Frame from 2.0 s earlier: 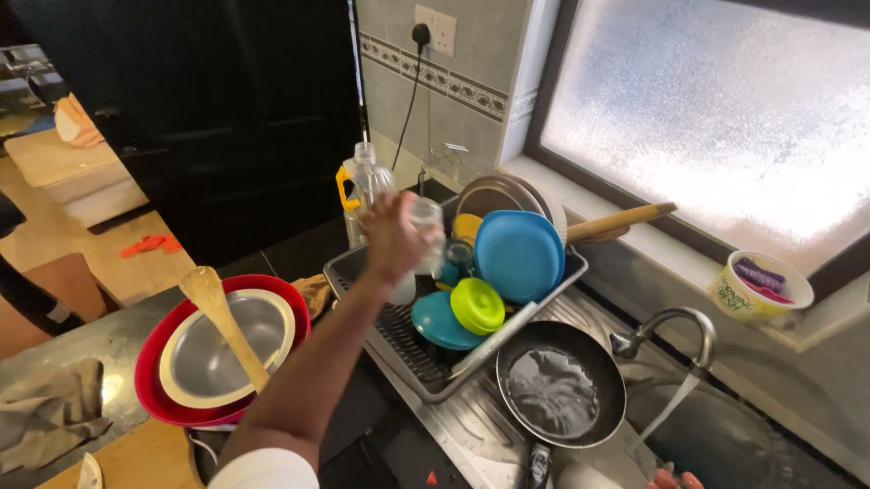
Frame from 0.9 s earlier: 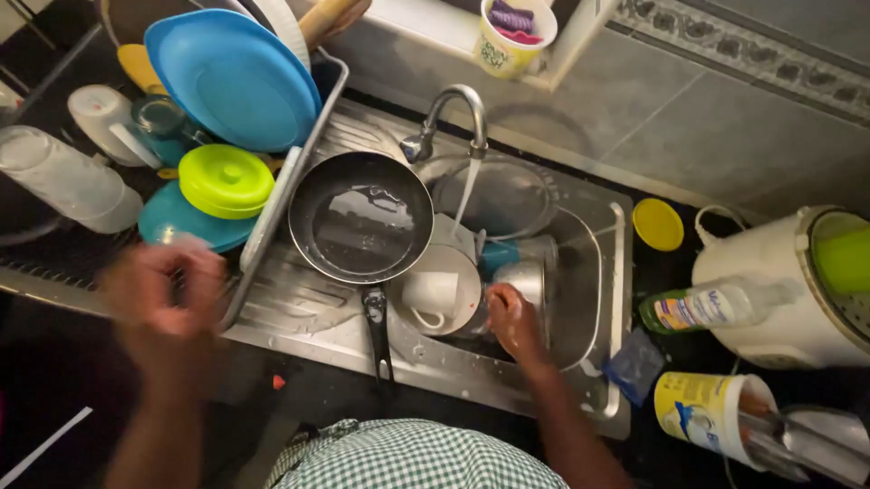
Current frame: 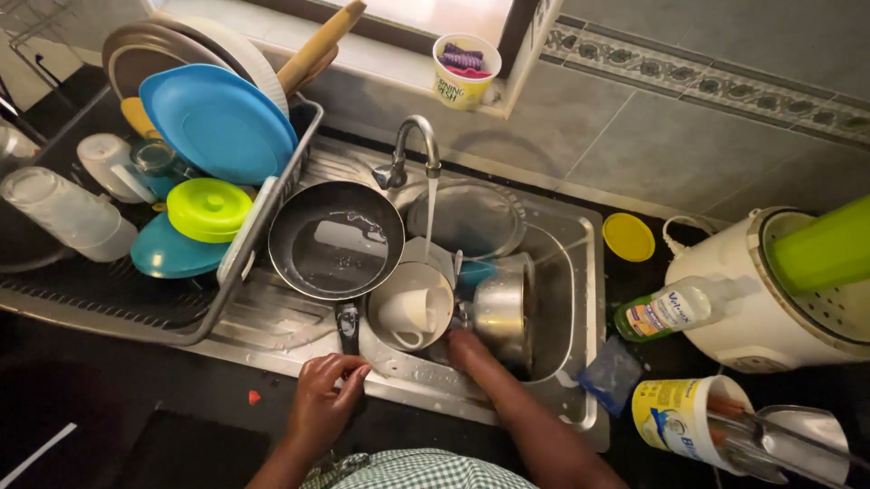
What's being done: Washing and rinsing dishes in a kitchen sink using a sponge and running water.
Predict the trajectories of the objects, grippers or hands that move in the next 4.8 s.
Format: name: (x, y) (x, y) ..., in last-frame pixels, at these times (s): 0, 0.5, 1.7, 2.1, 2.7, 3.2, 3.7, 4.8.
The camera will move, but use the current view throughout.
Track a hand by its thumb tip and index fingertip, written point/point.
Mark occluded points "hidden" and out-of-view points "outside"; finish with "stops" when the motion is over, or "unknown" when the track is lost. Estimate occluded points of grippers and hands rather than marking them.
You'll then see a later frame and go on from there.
clear drinking glass: hidden (449, 346) (439, 251) (438, 236) (441, 233) (434, 241) (458, 267) (452, 255)
blue scouring sponge: (610, 376) (610, 376) (610, 376) (610, 376) (610, 376) (605, 371) (519, 256) hidden
left hand: (367, 371)/(366, 370) (379, 379)/(378, 380) (408, 341)/(408, 340) (407, 225)/(434, 233) (432, 213)/(436, 215) (421, 218)/(429, 220) (444, 237)/(454, 250) (463, 234)/(432, 238)
right hand: (447, 349)/(445, 346) (456, 332)/(457, 345) (447, 247)/(449, 252) (443, 245)/(445, 240) (523, 326)/(547, 295) (577, 394)/(604, 355) (529, 295)/(535, 270) (444, 293)/(444, 290)

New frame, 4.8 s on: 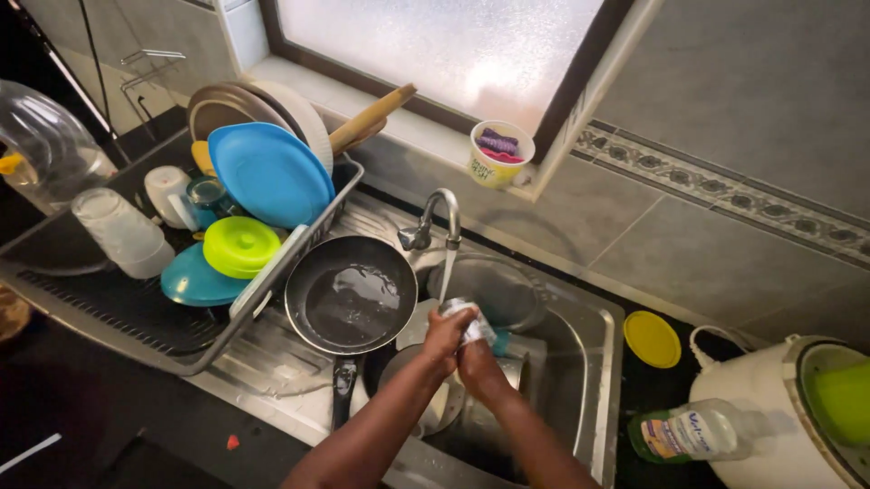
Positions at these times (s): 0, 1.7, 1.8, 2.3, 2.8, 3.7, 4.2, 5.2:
clear drinking glass: (469, 323) (488, 338) (480, 343) (472, 349) (482, 337) (475, 358) stops
blue scouring sponge: hidden hidden hidden hidden (481, 346) (492, 373) (487, 379) (473, 393)
left hand: (481, 306)/(450, 304) (475, 295)/(489, 317) (482, 305)/(477, 320) (464, 301)/(463, 308) (467, 301)/(479, 305) (451, 301)/(472, 311) (460, 342)/(497, 347) (472, 344)/(473, 322)
right hand: (455, 361)/(456, 357) (491, 369)/(485, 345) (476, 376)/(463, 360) (457, 392)/(459, 360) (473, 363)/(475, 334) (467, 367)/(469, 340) (507, 331)/(496, 355) (474, 349)/(478, 313)

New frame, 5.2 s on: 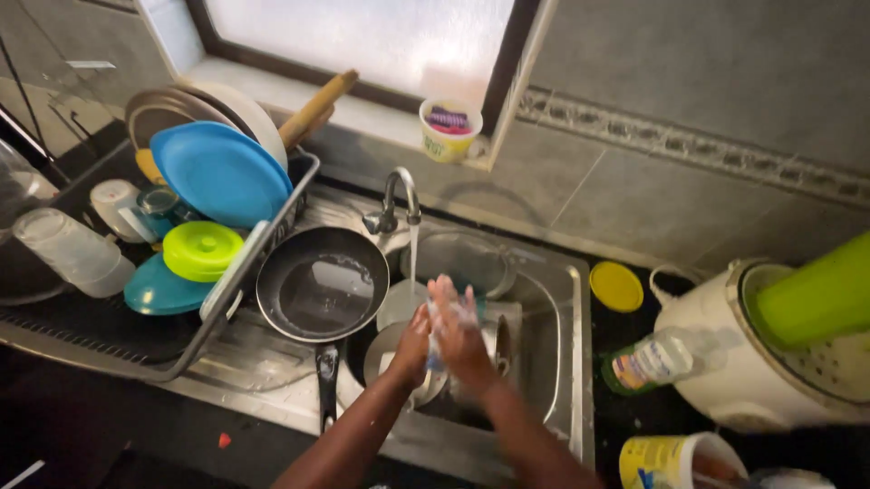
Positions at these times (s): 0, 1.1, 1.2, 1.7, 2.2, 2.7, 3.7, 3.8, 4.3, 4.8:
clear drinking glass: (442, 333) (468, 311) (463, 303) (460, 326) (451, 330) (446, 335) (430, 290) (421, 271) stops
blue scouring sponge: (436, 350) (485, 334) (460, 335) (464, 319) (458, 340) (458, 349) (534, 343) (568, 368) (605, 399) (605, 399)
left hand: (439, 315)/(439, 295) (428, 299)/(462, 292) (429, 298)/(468, 295) (441, 339)/(453, 312) (440, 299)/(446, 320) (426, 316)/(441, 315) (416, 263)/(423, 263) (413, 246)/(405, 248) (403, 237)/(399, 238) (413, 275)/(416, 277)
right hand: (438, 317)/(438, 283) (503, 302)/(472, 295) (475, 321)/(497, 305) (449, 296)/(463, 280) (466, 297)/(462, 305) (477, 315)/(463, 305) (525, 326)/(535, 319) (558, 352)/(562, 350) (530, 361)/(537, 341) (404, 286)/(418, 243)

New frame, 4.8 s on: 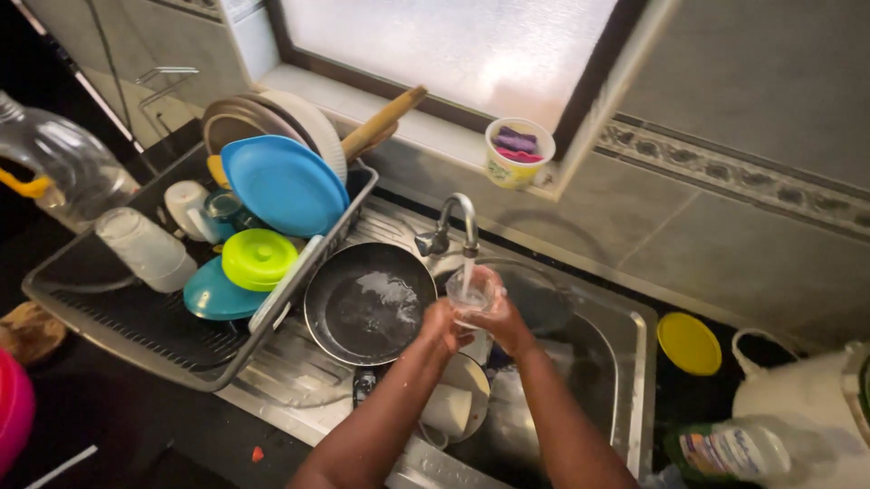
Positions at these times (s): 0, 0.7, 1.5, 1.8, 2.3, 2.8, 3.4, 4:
clear drinking glass: (470, 293) (451, 309) (466, 299) (466, 298) (467, 307) (458, 297) (465, 303) (474, 287)
left hand: (459, 300)/(462, 300) (412, 287)/(455, 296) (440, 277)/(468, 287) (436, 272)/(468, 282) (448, 282)/(468, 291) (431, 271)/(457, 274) (452, 280)/(447, 269) (456, 291)/(469, 291)
right hand: (451, 319)/(470, 272) (459, 284)/(454, 280) (467, 289)/(470, 258) (458, 287)/(466, 263) (473, 270)/(466, 286) (466, 279)/(458, 261) (490, 273)/(452, 287) (484, 284)/(491, 265)

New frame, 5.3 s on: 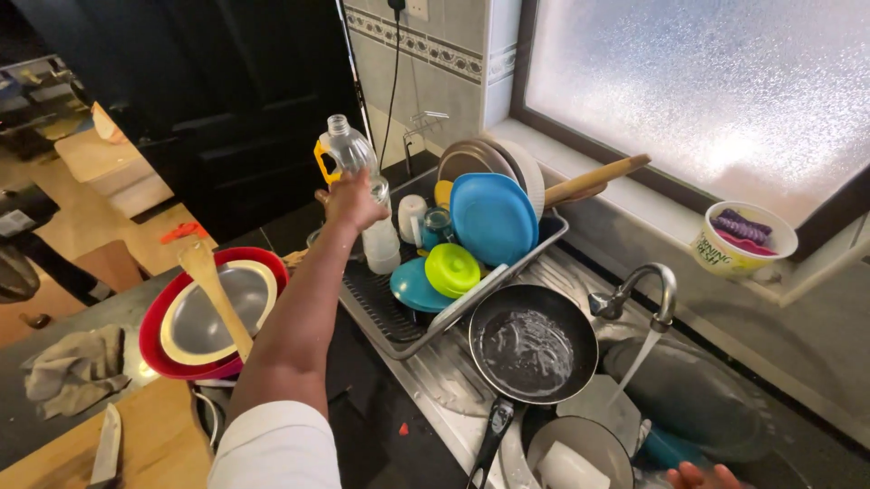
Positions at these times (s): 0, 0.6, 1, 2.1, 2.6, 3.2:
blue scouring sponge: hidden hidden hidden outside outside (687, 476)
white ceramic mug: (571, 470) (571, 470) (571, 470) (620, 449) (652, 385) (641, 461)
right hand: (735, 437)/(692, 418) outside outside outside outside (644, 474)/(662, 458)

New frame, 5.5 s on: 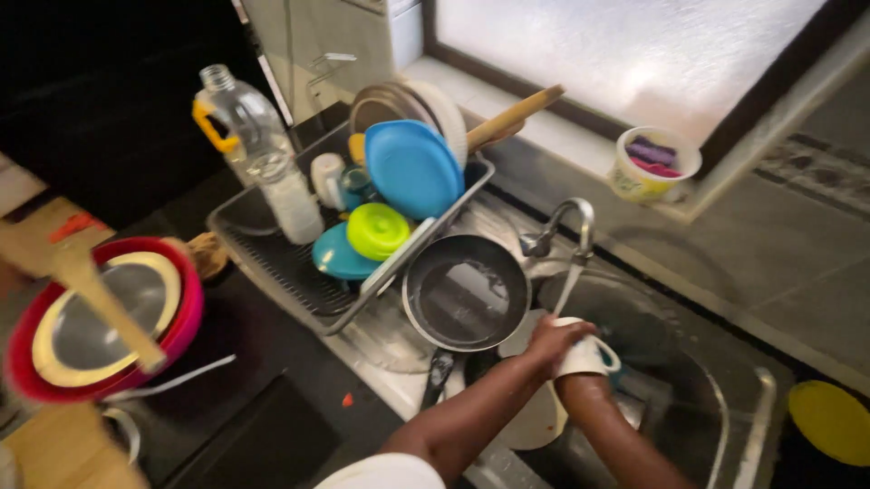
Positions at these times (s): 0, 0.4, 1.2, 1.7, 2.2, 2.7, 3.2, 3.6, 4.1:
blue scouring sponge: hidden hidden hidden hidden hidden (577, 379) (576, 348) (603, 343) (642, 357)
white ceramic mug: (579, 349) (589, 362) (584, 365) (581, 371) (577, 393) (580, 377) (566, 362) (568, 371) (604, 364)
left hand: (591, 322)/(570, 324) (577, 323)/(586, 336) (575, 330)/(583, 329) (581, 325)/(581, 328) (582, 347)/(599, 362) (553, 340)/(590, 345) (550, 327)/(572, 332) (551, 331)/(560, 333) (573, 342)/(619, 344)
right hand: (591, 446)/(592, 416) (640, 446)/(647, 421) (566, 396)/(569, 377) (544, 385)/(565, 366) (610, 352)/(596, 370) (566, 386)/(571, 376) (567, 369)/(594, 336) (596, 376)/(584, 344) (674, 364)/(636, 347)

